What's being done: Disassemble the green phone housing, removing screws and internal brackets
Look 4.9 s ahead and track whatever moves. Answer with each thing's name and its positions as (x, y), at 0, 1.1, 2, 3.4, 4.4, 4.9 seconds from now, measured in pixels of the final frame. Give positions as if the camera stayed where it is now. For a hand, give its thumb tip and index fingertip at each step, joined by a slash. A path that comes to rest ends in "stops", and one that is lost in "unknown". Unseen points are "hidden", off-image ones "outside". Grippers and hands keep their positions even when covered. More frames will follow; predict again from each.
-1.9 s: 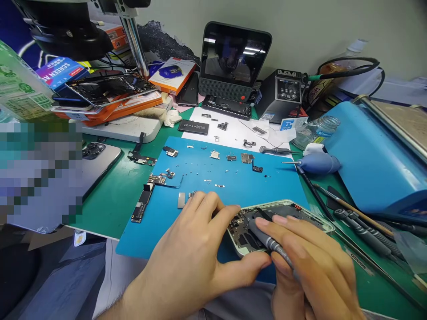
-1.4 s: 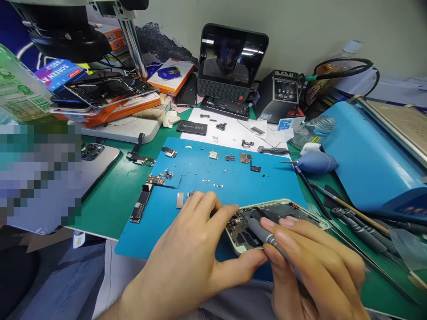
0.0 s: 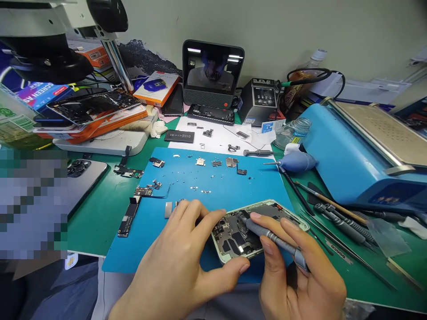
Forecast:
green phone housing: (257, 230) (256, 229) (255, 236) (245, 242) (243, 235) (243, 235)
gray precision screwdriver: (274, 239) (268, 238) (395, 261) (323, 242) hidden hidden
left hand: (235, 249)/(229, 216) (237, 248)/(229, 216) (236, 274)/(224, 208) (218, 271)/(226, 225) (217, 243)/(222, 203) (192, 185)/(194, 188)
right hand: (258, 235)/(275, 218) (268, 243)/(284, 220) (385, 241)/(425, 207) (303, 227)/(295, 206) (304, 229)/(295, 209) (307, 230)/(295, 210)

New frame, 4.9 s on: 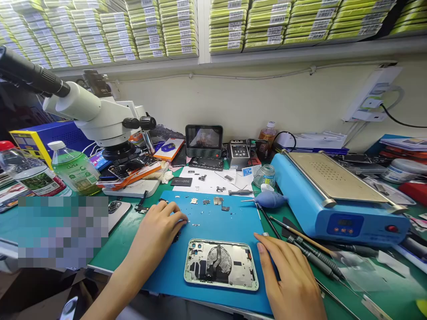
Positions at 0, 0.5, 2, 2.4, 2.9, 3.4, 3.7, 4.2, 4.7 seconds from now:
small metal bracket: hidden (178, 226) (225, 269) (227, 278) (236, 245) stops
left hand: (183, 219)/(185, 222) (184, 222)/(186, 226) (226, 279)/(227, 287) (225, 273)/(229, 287) (222, 270)/(226, 254) (233, 295)/(236, 251) (234, 291)/(235, 247) (235, 292)/(234, 248) (233, 289)/(236, 250)
right hand: (258, 250)/(255, 236) (260, 249)/(256, 236) (238, 283)/(225, 278) (238, 282)/(229, 279) (243, 247)/(238, 248) (239, 245)/(239, 253) (238, 245)/(238, 253) (242, 241)/(242, 249) (240, 245)/(242, 254)

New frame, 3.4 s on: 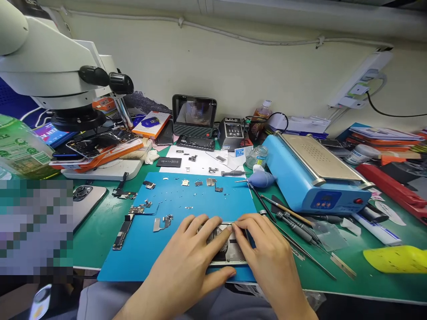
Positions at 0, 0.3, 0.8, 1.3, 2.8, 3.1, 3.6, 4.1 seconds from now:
green phone housing: (220, 244) (219, 244) (222, 244) (220, 244) (219, 247) (216, 252) stops
gray precision screwdriver: hidden hidden hidden hidden (269, 205) (210, 205) (199, 206) (205, 204)
left hand: (231, 269)/(233, 230) (231, 266)/(232, 227) (233, 267)/(231, 228) (231, 264)/(233, 229) (232, 260)/(229, 229) (232, 265)/(229, 235) (229, 257)/(226, 235) (222, 249)/(228, 237)
right hand: (237, 225)/(237, 231) (235, 224)/(235, 231) (239, 220)/(239, 228) (237, 224)/(239, 233) (260, 208)/(263, 202) (214, 204)/(206, 197) (203, 205)/(194, 200) (208, 202)/(203, 195)

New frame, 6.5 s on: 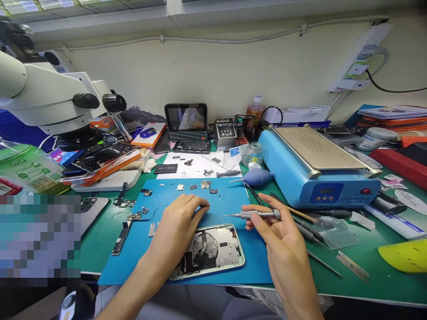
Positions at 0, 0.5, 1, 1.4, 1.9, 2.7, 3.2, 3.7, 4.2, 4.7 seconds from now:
gray precision screwdriver: (256, 215) (256, 217) (255, 220) (253, 220) (267, 212) (266, 214) (261, 215) (254, 259) (245, 257) (243, 257)
left hand: (205, 208)/(210, 210) (225, 227)/(232, 230) (224, 227)/(231, 236) (225, 229)/(231, 237) (223, 257)/(223, 235) (225, 268)/(223, 231) (221, 270)/(223, 231) (219, 265)/(222, 231) (221, 258)/(221, 234) (219, 257)/(222, 235)
right hand: (254, 208)/(259, 194) (260, 210)/(258, 194) (258, 212)/(256, 195) (256, 212)/(254, 196) (270, 204)/(271, 192) (268, 206)/(269, 193) (268, 212)/(268, 198) (252, 265)/(244, 241) (247, 267)/(240, 249) (245, 267)/(238, 247)

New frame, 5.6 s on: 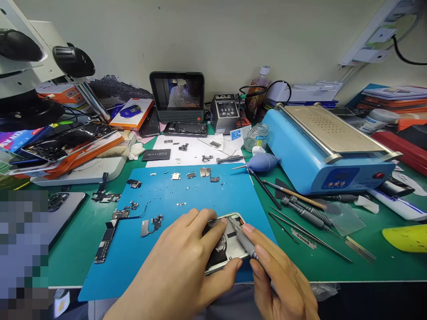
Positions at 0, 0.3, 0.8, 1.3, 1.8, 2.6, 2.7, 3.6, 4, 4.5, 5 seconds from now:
gray precision screwdriver: (250, 247) (247, 243) (249, 254) (247, 251) (246, 251) (249, 251) (248, 251) (255, 252) (254, 250) (267, 229) (239, 228)
left hand: (228, 253)/(232, 230) (229, 253)/(232, 233) (230, 254)/(231, 237) (232, 254)/(230, 238) (233, 254)/(227, 240) (232, 253)/(228, 239) (232, 253)/(229, 238) (230, 253)/(231, 235) (231, 254)/(233, 233) (225, 267)/(226, 230) (215, 264)/(219, 232)
right hand: (249, 259)/(258, 247) (252, 251)/(263, 246) (256, 260)/(266, 256) (254, 252)/(269, 254) (256, 250)/(262, 247) (256, 251)/(261, 248) (258, 253)/(263, 249) (263, 255)/(273, 247) (258, 251)/(270, 245) (269, 238)/(264, 234) (247, 239)/(237, 239)

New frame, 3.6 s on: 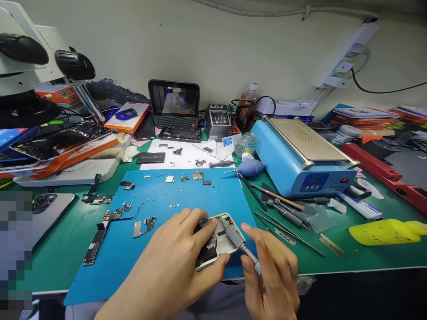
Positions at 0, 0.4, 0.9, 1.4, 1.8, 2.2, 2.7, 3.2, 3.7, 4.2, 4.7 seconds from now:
green phone housing: (210, 241) (210, 241) (208, 245) (204, 245) (199, 245) (199, 245) (199, 245) (199, 245) (199, 245) (204, 246) (200, 242)
gray precision screwdriver: (242, 245) (241, 244) (252, 225) (228, 225) (246, 224) (239, 226) (239, 228) (239, 230) (246, 225) (246, 238) (237, 239)
left hand: (220, 249)/(221, 233) (221, 250)/(223, 231) (214, 264)/(216, 228) (205, 261)/(210, 230) (201, 237)/(207, 219) (201, 234)/(206, 232) (200, 240)/(209, 240) (201, 243)/(209, 242) (198, 243)/(202, 222) (196, 264)/(193, 233) (198, 258)/(188, 221)
right hand: (249, 249)/(256, 237) (244, 247)/(253, 236) (254, 233)/(250, 229) (235, 236)/(226, 235) (254, 217)/(254, 197) (244, 219)/(247, 198) (242, 220)/(243, 200) (241, 225)/(242, 202) (258, 214)/(251, 196) (246, 242)/(246, 222) (240, 242)/(231, 224)

